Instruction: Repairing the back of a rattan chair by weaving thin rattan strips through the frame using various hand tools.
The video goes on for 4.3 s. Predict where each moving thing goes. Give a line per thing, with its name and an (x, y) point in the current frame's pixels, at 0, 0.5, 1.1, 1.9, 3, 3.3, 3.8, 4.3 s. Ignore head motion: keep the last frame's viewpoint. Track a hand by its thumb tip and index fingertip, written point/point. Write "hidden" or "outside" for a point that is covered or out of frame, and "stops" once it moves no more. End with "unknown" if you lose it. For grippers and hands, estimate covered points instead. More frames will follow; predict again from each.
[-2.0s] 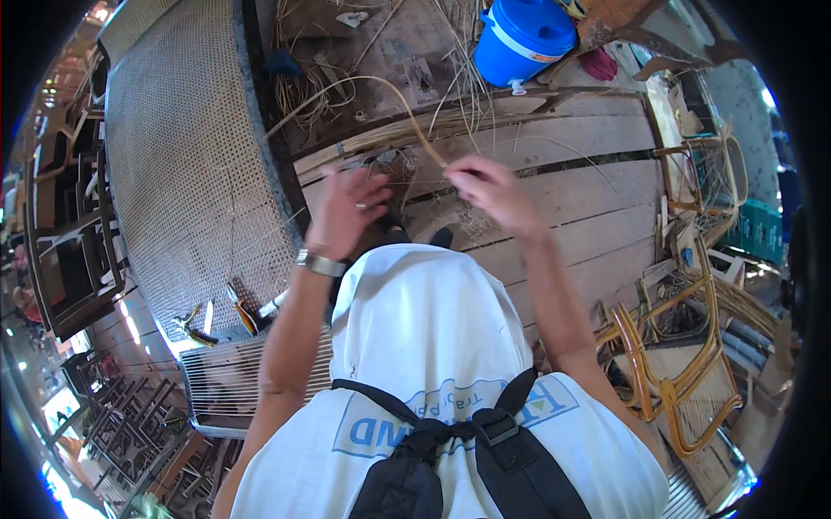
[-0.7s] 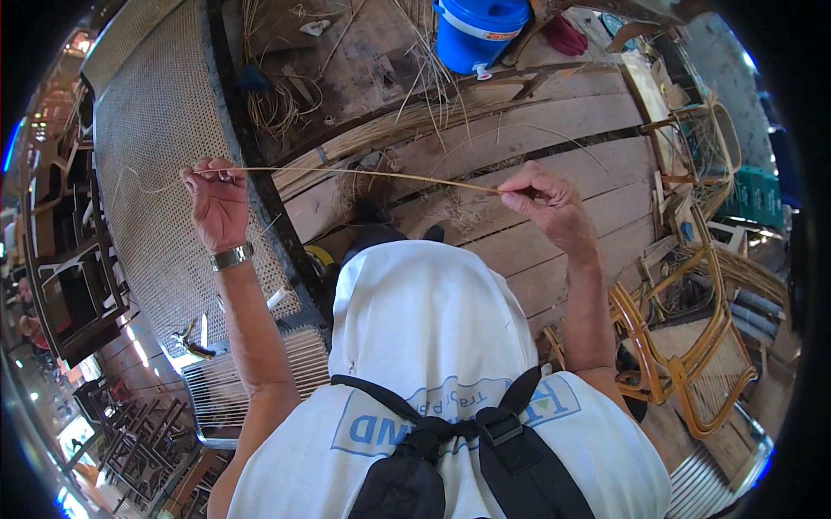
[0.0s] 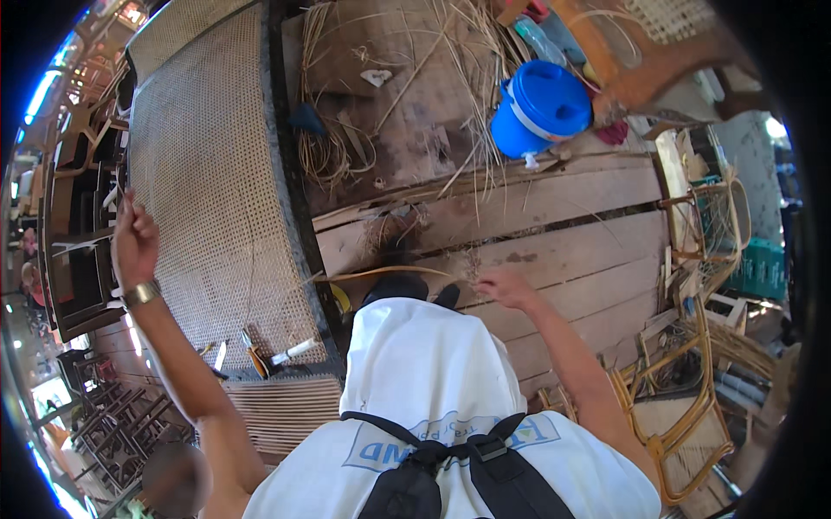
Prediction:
thin rattan strip: (357, 272) outside (385, 117) (376, 127) (475, 166) (463, 112) (416, 169) (334, 89)
blue sponge: (305, 119) (305, 119) (305, 119) (305, 119) (286, 95) (221, 145) (235, 146) (235, 146)
left hand: (127, 204)/(134, 190) outside (396, 145)/(403, 147) (342, 37)/(327, 23) (281, 107)/(284, 93) (256, 158)/(231, 144) (401, 100)/(402, 105) unknown

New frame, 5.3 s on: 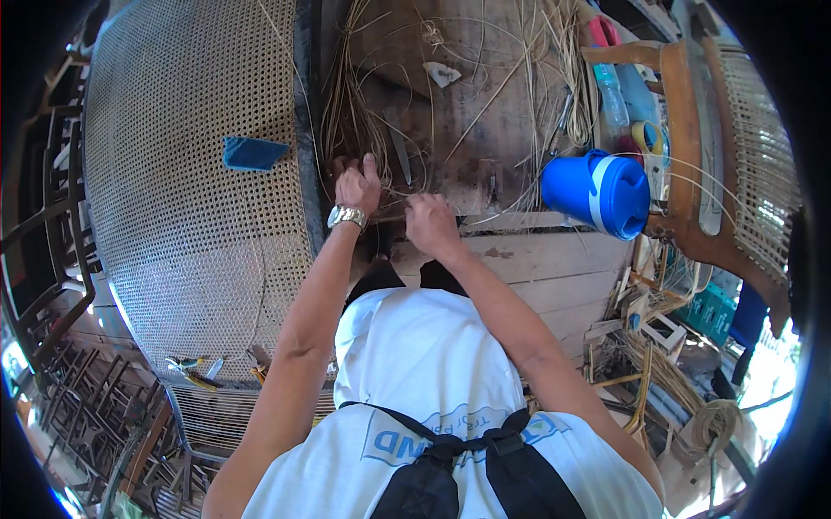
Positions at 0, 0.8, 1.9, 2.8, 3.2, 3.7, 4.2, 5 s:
tied bundle of rattan strips: (351, 123) (375, 129) (374, 131) (359, 135) (373, 130) (374, 130) (376, 127) (385, 127)
left hand: (386, 164)/(356, 160) (365, 166)/(378, 158) (368, 166)/(377, 160) (345, 172)/(354, 168) (365, 167)/(374, 161) (365, 164)/(374, 161) (383, 170)/(382, 158) (382, 171)/(384, 169)
right hand: (409, 211)/(412, 204) (422, 152)/(417, 145) (393, 173)/(391, 171) (426, 161)/(431, 147) (402, 175)/(401, 161) (401, 177)/(400, 168) (398, 175)/(398, 170) (418, 162)/(422, 159)

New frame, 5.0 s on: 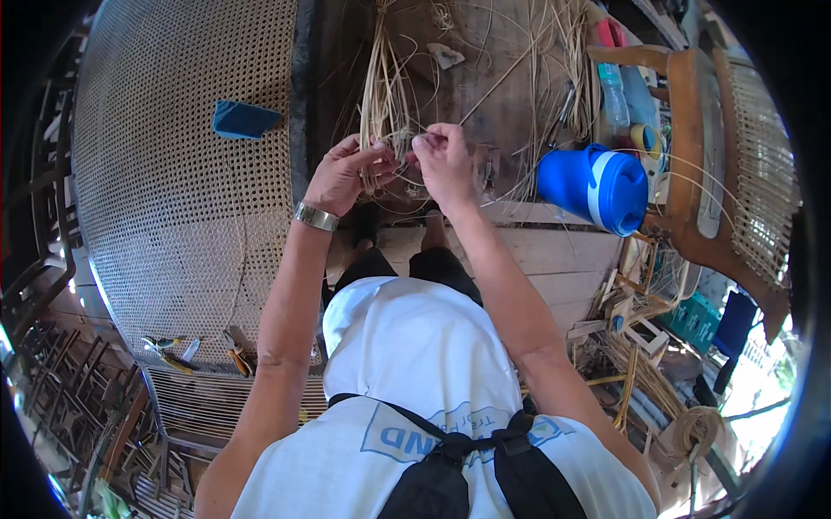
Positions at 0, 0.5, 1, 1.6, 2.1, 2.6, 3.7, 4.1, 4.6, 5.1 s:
blue sponge: (243, 121) (243, 121) (243, 121) (243, 121) (243, 121) (243, 121) (243, 121) (246, 111) (474, 270) (462, 277)
tied bundle of rattan strips: (384, 101) (383, 99) (393, 102) (358, 96) (395, 115) stops
thin rattan strip: hidden (403, 109) (420, 215) (375, 231) (484, 308) (479, 315) (405, 259) (577, 252) (504, 271) (461, 293)
left hand: (378, 145)/(379, 144) (367, 142)/(369, 139) (408, 134)/(419, 144) (347, 57)/(354, 64) (400, 226)/(392, 203) (444, 303)/(435, 297) (185, 170)/(171, 167) (253, 115)/(226, 89) (463, 249)/(463, 246) (470, 233)/(468, 248)
right hand: (416, 139)/(420, 137) (412, 151)/(414, 146) (430, 244)/(428, 246) (469, 452)/(474, 454) (499, 327)/(493, 326) (513, 329)/(511, 327) (603, 347)/(610, 352) (548, 353)/(551, 352) (527, 296)/(523, 293) (463, 311)/(462, 314)

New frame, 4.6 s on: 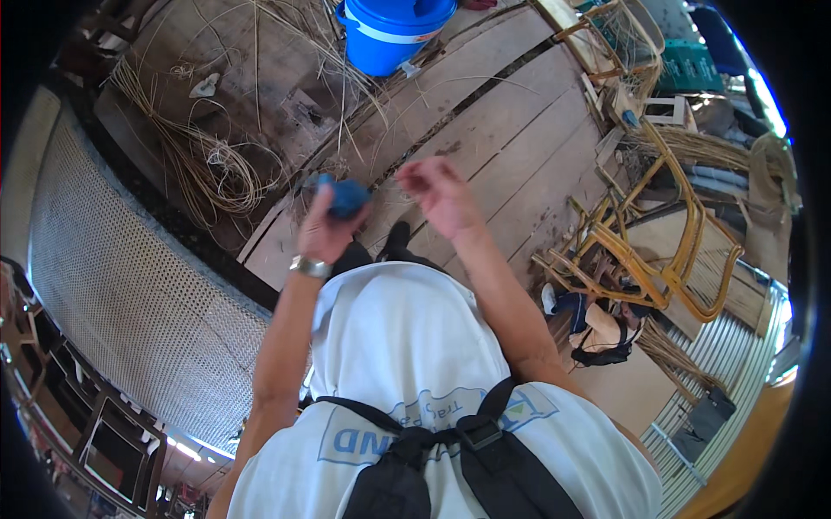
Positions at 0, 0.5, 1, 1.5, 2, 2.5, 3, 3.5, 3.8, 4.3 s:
blue sponge: (343, 197) (360, 208) (141, 248) (14, 301) (407, 230) (340, 208) (137, 267) (105, 307) (131, 323) (131, 323)
thin rattan strip: (383, 169) (379, 220) (376, 238) (500, 264) (407, 248) (378, 209) (358, 192) (343, 179) (339, 214) (400, 269)
left hand: (323, 190)/(332, 186) (340, 168)/(350, 180) (157, 149)/(173, 159) (29, 239)/(29, 229) (387, 228)/(395, 160) (318, 160)/(324, 155) (106, 269)/(116, 258) (127, 262)/(107, 269) (239, 228)/(254, 212) (397, 304)/(369, 296)
right hand: (432, 166)/(424, 168) (391, 234)/(398, 236) (566, 315)/(570, 317) (556, 280)/(560, 276) (363, 198)/(366, 190) (391, 177)/(366, 195) (462, 224)/(457, 230) (387, 183)/(379, 185) (356, 192)/(352, 195) (401, 256)/(397, 255)

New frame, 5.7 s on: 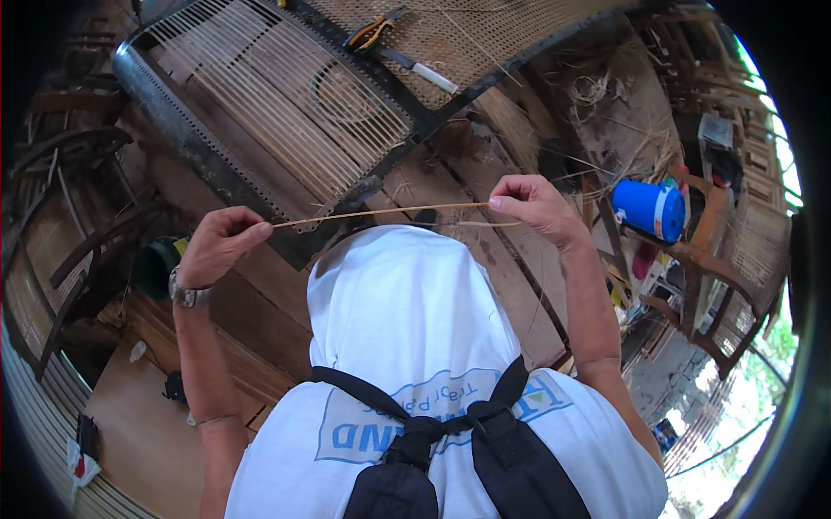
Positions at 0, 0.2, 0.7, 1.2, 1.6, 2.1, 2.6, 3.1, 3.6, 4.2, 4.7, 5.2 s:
thin rattan strip: (383, 211) (385, 206) (388, 205) (381, 190) (397, 190) (420, 196) (435, 171) (377, 96) (292, 79) (318, 278) (278, 256) (334, 161)
yellow and green cutting pliers: outside outside outside outside outside outside outside outside outside outside (338, 4) (407, 72)
left hand: (270, 227)/(270, 232) (268, 218)/(267, 222) (260, 209)/(257, 212) (220, 193)/(217, 195) (218, 166)/(208, 169) (252, 141)/(266, 140) (353, 112)/(364, 120) (374, 133)/(382, 117) (326, 117)/(339, 113) (330, 291)/(324, 282) (327, 248)/(324, 242) (367, 163)/(374, 168)
right hand: (491, 203)/(491, 206) (497, 207)/(499, 209) (501, 215)/(496, 217) (535, 212)/(533, 214) (549, 228)/(548, 229) (548, 253)/(548, 254) (470, 205)/(458, 168) (418, 76)/(405, 78) (261, 37)/(254, 49) (266, 11)/outside outside (421, 75)/(388, 88)

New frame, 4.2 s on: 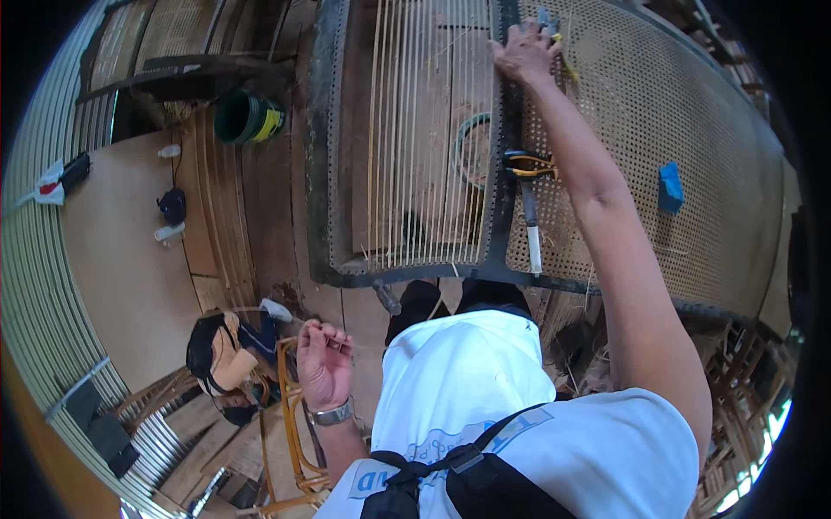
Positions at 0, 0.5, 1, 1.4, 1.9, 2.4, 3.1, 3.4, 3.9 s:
thin rattan strip: (312, 315) (298, 288) (388, 271) (397, 310) (387, 326) (395, 302) (382, 310) (382, 317) (383, 369)
yellow and green cutting pliers: (552, 36) (542, 117) (509, 249) (430, 283) (499, 189) (615, 166) stops
left hand: (310, 332)/(313, 322) (330, 315)/(333, 307) (404, 296)/(406, 301) (405, 321)/(407, 329) (392, 331)/(396, 339) (377, 294)/(390, 299) (242, 151)/(246, 152) (237, 145)/(241, 145) (203, 172)/(188, 162)
right hand: (494, 40)/(517, 23) (549, 44)/(563, 37) (510, 270)/(488, 239) (424, 313)/(400, 275) (482, 218)/(500, 168) (563, 201)/(574, 178) (475, 412)/(475, 409) (456, 424)/(456, 419) (455, 434)/(455, 428)

